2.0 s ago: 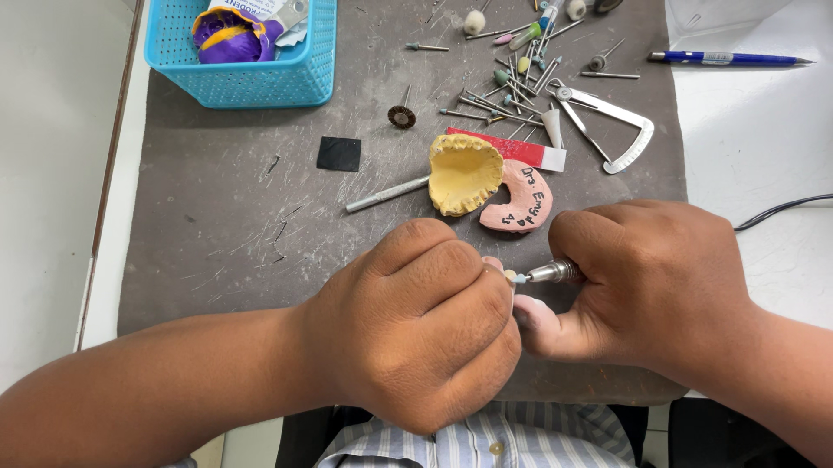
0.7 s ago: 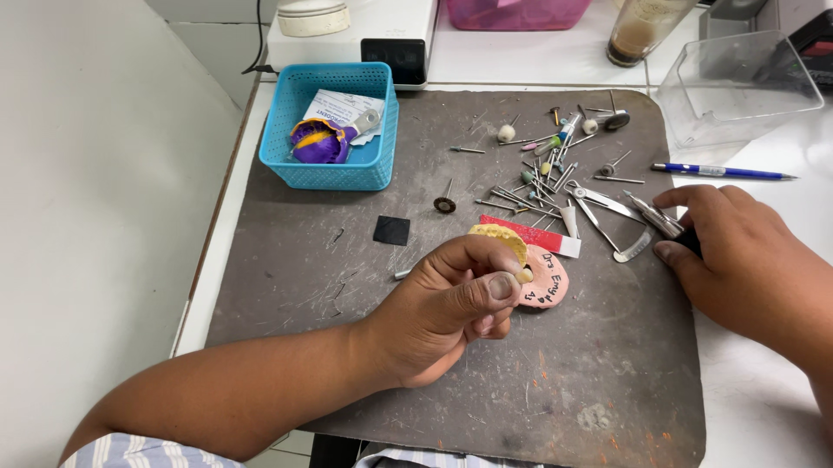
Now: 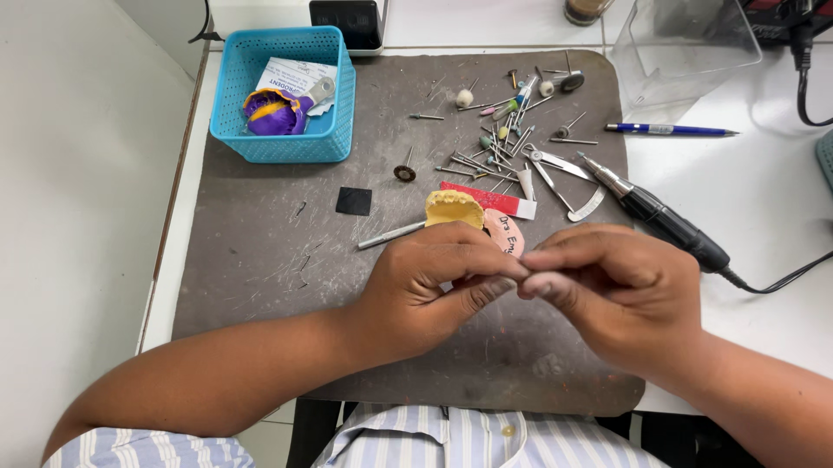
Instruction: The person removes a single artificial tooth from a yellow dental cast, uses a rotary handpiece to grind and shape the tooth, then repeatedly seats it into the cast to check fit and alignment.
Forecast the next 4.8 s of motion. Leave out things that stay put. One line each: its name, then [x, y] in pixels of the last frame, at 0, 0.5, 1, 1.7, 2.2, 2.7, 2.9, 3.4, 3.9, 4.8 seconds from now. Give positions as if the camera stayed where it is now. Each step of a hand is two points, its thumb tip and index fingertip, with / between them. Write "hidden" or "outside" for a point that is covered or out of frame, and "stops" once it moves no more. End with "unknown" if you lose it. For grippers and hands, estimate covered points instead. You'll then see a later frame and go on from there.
yellow dental cast: [454, 211] [452, 227] [454, 175] [509, 189] [512, 204] [495, 201] [501, 214] [503, 218] [506, 227] [525, 241]
small artificial tooth: hidden hidden [570, 209] hidden hidden [516, 222] [512, 233] [516, 238] [520, 251] [530, 246]
left hand: [506, 291]/[519, 276] [450, 268]/[455, 197] [480, 197]/[456, 155] [501, 237]/[522, 147] [509, 270]/[528, 165] [505, 229]/[520, 196] [514, 251]/[521, 219] [505, 242]/[526, 218] [509, 262]/[521, 232] [532, 257]/[555, 224]
right hand: [534, 288]/[530, 259] [582, 209]/[579, 193] [584, 217]/[569, 201] [549, 191]/[557, 168] [530, 203]/[546, 176] [535, 276]/[560, 195] [529, 289]/[553, 220] [527, 284]/[552, 223] [539, 279]/[555, 225] [565, 273]/[565, 215]

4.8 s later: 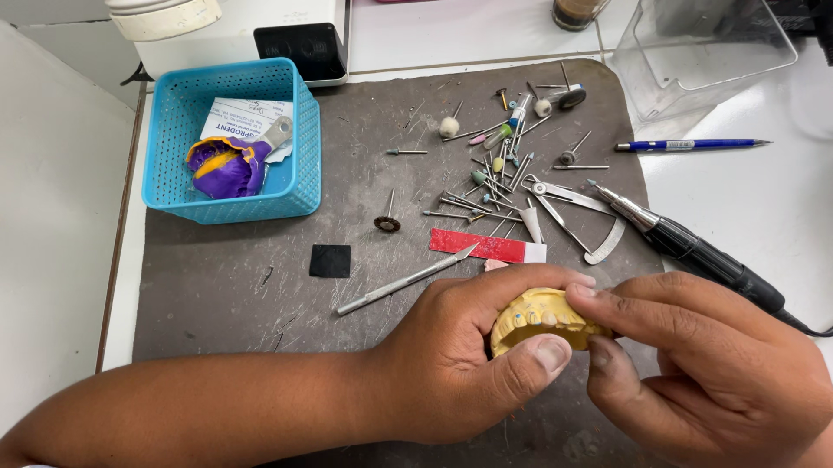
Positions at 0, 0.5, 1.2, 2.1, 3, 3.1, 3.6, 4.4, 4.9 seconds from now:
yellow dental cast: [547, 322] [544, 330] [526, 346] [540, 316] [547, 313] [546, 314] [560, 330] [538, 279] [540, 284]
small artificial tooth: [549, 319] [554, 342] [545, 358] [552, 271] [558, 267] [558, 268] [565, 287] [561, 293] [563, 298]
left hand: [559, 348]/[577, 288] [549, 371]/[581, 292] [541, 403]/[567, 295] [493, 257]/[567, 299] [480, 230]/[578, 302] [479, 228]/[576, 291] [522, 294]/[582, 245] [558, 345]/[548, 219] [553, 344]/[557, 224]
right hand: [594, 343]/[589, 277] [593, 344]/[591, 299] [584, 349]/[581, 310] [606, 308]/[588, 277] [619, 309]/[595, 290] [621, 318]/[596, 293] [597, 305]/[602, 261] [604, 337]/[583, 300] [591, 326]/[566, 305]

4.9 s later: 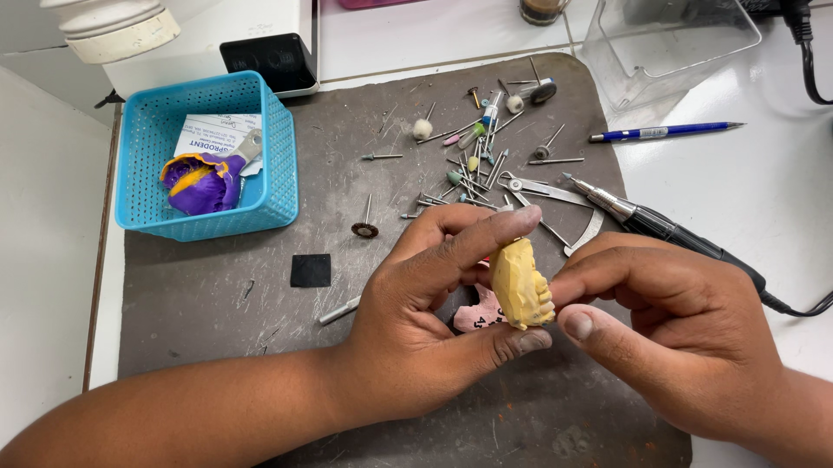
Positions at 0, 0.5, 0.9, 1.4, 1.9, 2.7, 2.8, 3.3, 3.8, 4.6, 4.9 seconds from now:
yellow dental cast: [521, 282] [523, 283] [500, 301] [510, 294] [514, 288] [524, 452] outside outside outside outside outside
small artificial tooth: [544, 295] [545, 292] [520, 315] [528, 291] hidden hidden hidden outside outside outside outside
left hand: [535, 342]/[530, 221] [541, 352]/[532, 227] [523, 340]/[507, 287] [513, 318]/[515, 267] [562, 338]/[539, 297] outside outside outside outside outside outside
right hand: [576, 322]/[550, 302] [573, 323]/[559, 296] [554, 358]/[532, 306] [549, 309]/[551, 260] [548, 298]/[562, 263] [554, 442]/[566, 420] [557, 453]/[569, 430] outside/[595, 456] outside outside outside

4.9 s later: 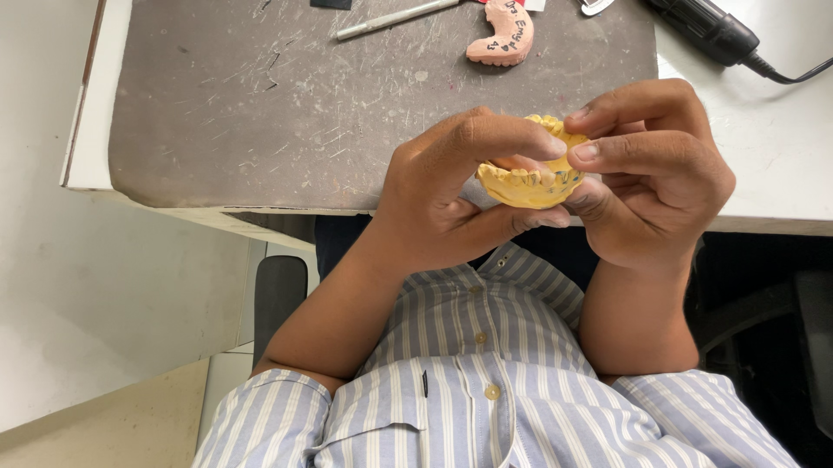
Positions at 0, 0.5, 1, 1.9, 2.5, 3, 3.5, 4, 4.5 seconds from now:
yellow dental cast: [531, 174] [533, 173] [533, 168] [551, 158] [530, 178] [525, 178] stops
small artificial tooth: [548, 177] [548, 179] [551, 177] [536, 209] [552, 193] [543, 177] [541, 174] [544, 180] [544, 183]
left hand: [565, 222]/[545, 149] [567, 227]/[547, 153] [566, 221]/[545, 147] [549, 207]/[553, 184] [569, 244]/[549, 161] [561, 239]/[542, 165] [562, 236]/[537, 162] [566, 242]/[544, 165] [566, 243]/[540, 165]
right hand: [567, 194]/[588, 151] [562, 198]/[586, 152] [562, 192]/[589, 152] [544, 193]/[565, 198] [556, 202]/[587, 158] [550, 202]/[582, 144] [547, 198]/[577, 142] [551, 205]/[581, 145] [552, 209]/[579, 151]

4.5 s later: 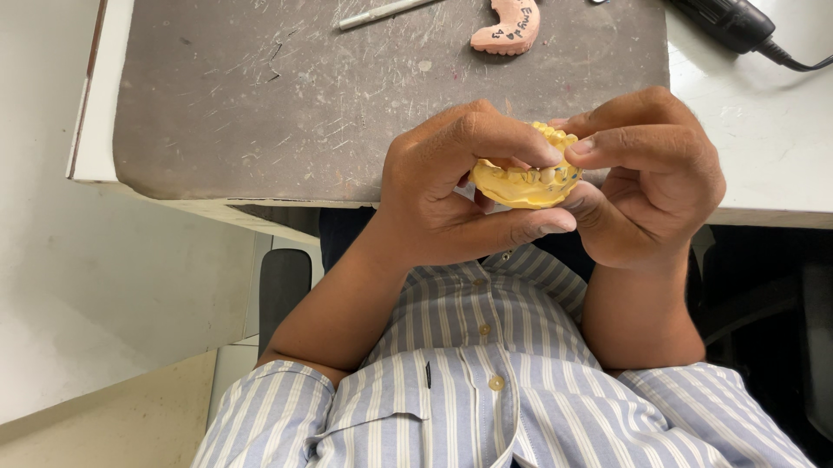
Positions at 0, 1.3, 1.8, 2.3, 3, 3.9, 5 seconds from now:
yellow dental cast: [527, 173] [528, 170] [522, 163] [529, 147] [534, 155] [528, 139] [559, 130]
small artificial tooth: [548, 174] [546, 176] [542, 150] [551, 125] [557, 156] [546, 126] [569, 173]
left hand: [569, 235]/[544, 156] [568, 232]/[540, 154] [549, 211]/[521, 124] [547, 182]/[527, 112] [565, 208]/[547, 135] [559, 179]/[534, 113] [563, 184]/[543, 128]
right hand: [556, 201]/[585, 141] [550, 194]/[583, 145] [558, 192]/[581, 129] [577, 168]/[596, 112] [569, 165]/[597, 119] [574, 153]/[601, 109] [603, 150]/[627, 127]

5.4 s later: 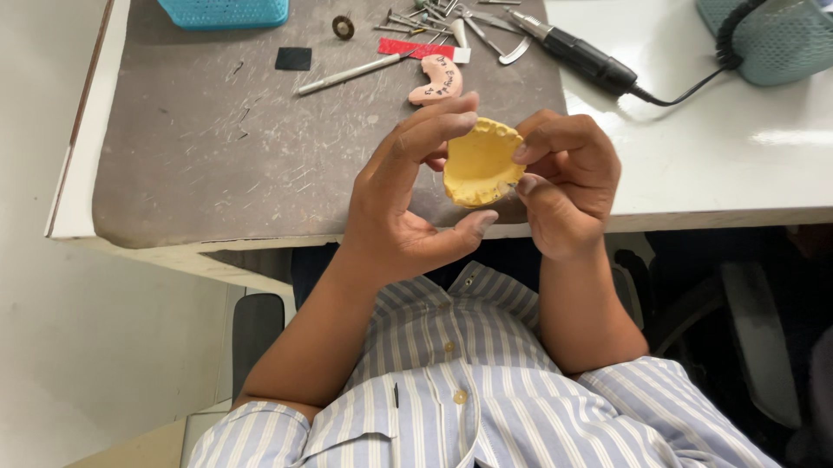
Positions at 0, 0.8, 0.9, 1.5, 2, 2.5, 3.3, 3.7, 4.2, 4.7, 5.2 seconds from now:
yellow dental cast: [483, 162] [457, 168] [452, 172] [449, 167] [457, 169] [453, 164] [449, 164] [456, 165] [465, 167] [470, 180] [479, 185]
left hand: [488, 216]/[459, 127] [490, 202]/[443, 132] [492, 206]/[436, 144] [495, 198]/[423, 154] [469, 181]/[465, 138] [458, 166]/[457, 137] [451, 159]/[447, 137] [452, 165]/[455, 136] [458, 166]/[453, 142] [470, 187]/[450, 159] [478, 198]/[454, 149]
right hand: [529, 182]/[532, 157] [503, 183]/[498, 125] [498, 183]/[494, 120] [481, 171]/[479, 130] [481, 171]/[493, 137] [474, 178]/[490, 143] [470, 173]/[475, 142] [486, 164]/[497, 135] [485, 191]/[510, 139] [486, 171]/[517, 128] [491, 176]/[522, 135]

